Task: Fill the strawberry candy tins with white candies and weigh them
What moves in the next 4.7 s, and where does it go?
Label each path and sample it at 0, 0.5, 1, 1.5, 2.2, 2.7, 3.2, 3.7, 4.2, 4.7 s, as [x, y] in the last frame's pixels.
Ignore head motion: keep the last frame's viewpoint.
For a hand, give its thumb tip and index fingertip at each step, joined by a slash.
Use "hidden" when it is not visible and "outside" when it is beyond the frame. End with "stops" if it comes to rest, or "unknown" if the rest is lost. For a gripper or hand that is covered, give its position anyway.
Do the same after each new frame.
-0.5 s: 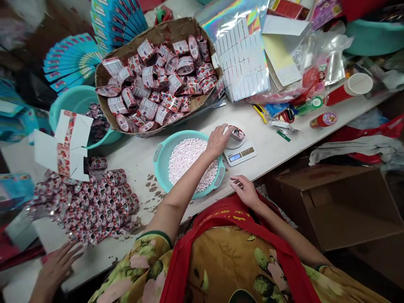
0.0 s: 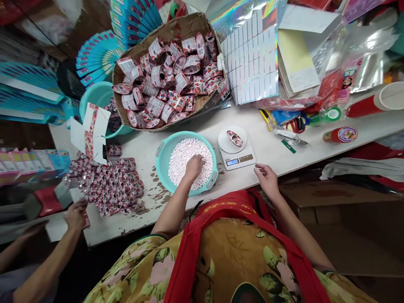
strawberry candy tin: [235, 138] [235, 138] [239, 141] [139, 171] [140, 183] stops
strawberry candy tin: hidden hidden hidden [208, 84] [209, 98] [204, 160] [193, 166] [192, 162] [190, 162] [189, 159]
left hand: [203, 162]/[202, 161] [219, 147]/[219, 147] [235, 140]/[237, 142] [138, 171]/[141, 176] [186, 163]/[178, 158] [189, 152]/[189, 156] [169, 152]/[174, 155] [173, 146]/[177, 153] [166, 144]/[174, 152] [170, 139]/[176, 147]
right hand: [255, 168]/[255, 166] [247, 175]/[250, 172] [256, 180]/[259, 177] [201, 86]/[212, 79] [201, 104]/[205, 93] [196, 165]/[203, 155] [190, 171]/[191, 162] [188, 168]/[190, 161] [186, 168]/[186, 160] [184, 164]/[184, 156]

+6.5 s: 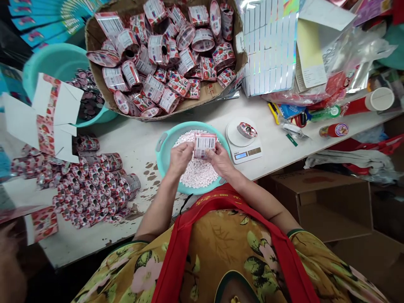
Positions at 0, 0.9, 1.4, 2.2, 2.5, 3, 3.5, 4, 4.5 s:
strawberry candy tin: [247, 130] [247, 130] [247, 130] [247, 130] [247, 130] [247, 130] [247, 130] [247, 130] [225, 112]
strawberry candy tin: [205, 146] [278, 163] [285, 162] [292, 166] [293, 168] [292, 164] [290, 165] [282, 163] [277, 162]
left hand: [193, 141]/[190, 149] [238, 104]/[240, 117] [245, 104]/[247, 111] [242, 127]/[238, 133] [247, 133]/[249, 131] [253, 129]/[250, 129] [236, 122]/[234, 122] [208, 149]/[207, 146] [223, 121]/[220, 110]
right hand: [205, 150]/[206, 140] [277, 164]/[279, 162] [285, 164]/[286, 162] [292, 167]/[293, 165] [293, 169]/[294, 167] [293, 166]/[293, 165] [290, 166]/[292, 164] [281, 165]/[284, 162] [278, 164]/[283, 160]

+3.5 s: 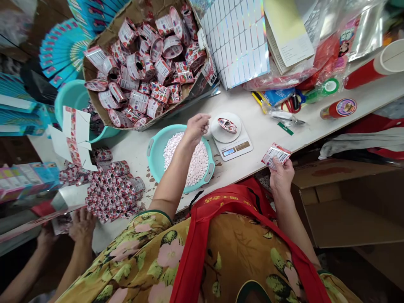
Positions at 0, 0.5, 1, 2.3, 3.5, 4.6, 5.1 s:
strawberry candy tin: [227, 125] [227, 125] [195, 111] [138, 173] stops
strawberry candy tin: [276, 156] [267, 154] [261, 154] [196, 158] [184, 154] [181, 153] [224, 124]
left hand: [209, 119]/[208, 118] [190, 148]/[190, 145] [195, 119]/[191, 109] [176, 148]/[178, 153] [154, 140]/[166, 146] [139, 142]/[153, 141] [201, 144]/[199, 144]
right hand: [274, 157]/[280, 154] [265, 157]/[271, 154] [259, 156]/[268, 152] [189, 165]/[192, 153] [180, 162]/[182, 153] [175, 162]/[178, 150] [216, 123]/[228, 109]

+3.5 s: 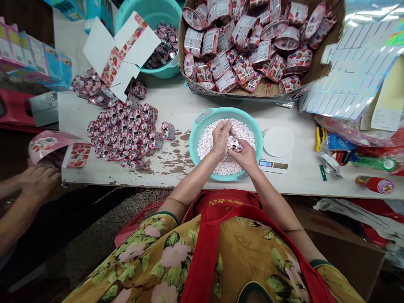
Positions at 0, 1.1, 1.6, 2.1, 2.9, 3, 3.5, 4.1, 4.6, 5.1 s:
strawberry candy tin: [235, 145] [238, 143] [287, 140] stops
strawberry candy tin: hidden hidden hidden [262, 50] [233, 150] [235, 149] [234, 144] [235, 144] [240, 147] [282, 166]
left hand: [230, 117]/[230, 129] [217, 110]/[224, 117] [249, 144]/[243, 141] [226, 129]/[229, 136] [234, 126]/[231, 137] [234, 126]/[231, 136] [235, 120]/[231, 131] [235, 118]/[237, 131] [243, 122]/[242, 133] [285, 128]/[280, 129]
right hand: [229, 150]/[233, 142] [232, 149]/[236, 138] [283, 135]/[299, 130] [236, 65]/[242, 64] [229, 154]/[230, 146] [230, 153]/[232, 145] [229, 149]/[231, 145] [230, 149]/[233, 143] [232, 151]/[235, 148] [275, 166]/[281, 156]

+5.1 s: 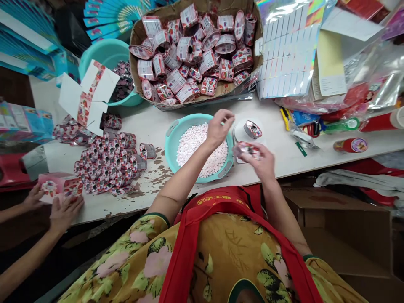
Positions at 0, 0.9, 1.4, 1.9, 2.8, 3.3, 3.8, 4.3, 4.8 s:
strawberry candy tin: [252, 130] [261, 119] [149, 146] [154, 153] stops
strawberry candy tin: [247, 152] [267, 136] hidden hidden [250, 127] stops
strawberry candy tin: hidden hidden hidden [193, 84] [203, 152] [201, 147] [204, 147] [205, 144] [211, 147]
left hand: [238, 118]/[236, 119] [255, 123]/[258, 122] [156, 152]/[155, 153] [198, 147]/[192, 141] [186, 133]/[189, 137] [185, 126]/[189, 137] [186, 123]/[191, 135] [190, 121]/[194, 133] [181, 123]/[187, 131]
right hand: [241, 154]/[246, 144] [261, 136]/[269, 132] [192, 80]/[198, 72] [192, 77]/[198, 78] [199, 157]/[200, 149] [200, 153]/[201, 145] [202, 152]/[201, 143] [201, 151]/[201, 141] [206, 154]/[207, 143]

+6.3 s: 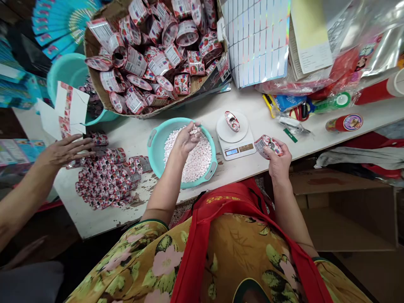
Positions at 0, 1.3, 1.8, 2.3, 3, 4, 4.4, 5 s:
strawberry candy tin: [232, 121] [148, 178] stops
strawberry candy tin: [270, 146] [237, 125] [237, 125] [237, 125] [237, 125] [236, 125] [123, 141] [123, 156]
strawberry candy tin: hidden hidden [162, 84] [269, 102] [280, 156] [273, 163] [257, 157] [202, 176]
left hand: [194, 116]/[196, 123] [147, 180]/[146, 186] [158, 172]/[159, 174] [187, 146]/[188, 146] [231, 124]/[236, 124] [233, 126]/[234, 126] [135, 139]/[138, 144] [208, 152]/[205, 143]
right hand: [264, 147]/[273, 139] [229, 104]/[236, 89] [160, 84]/[168, 78] [270, 124]/[280, 111] [278, 160]/[283, 155] [274, 165]/[280, 159] [257, 158]/[264, 152] [198, 184]/[201, 170]

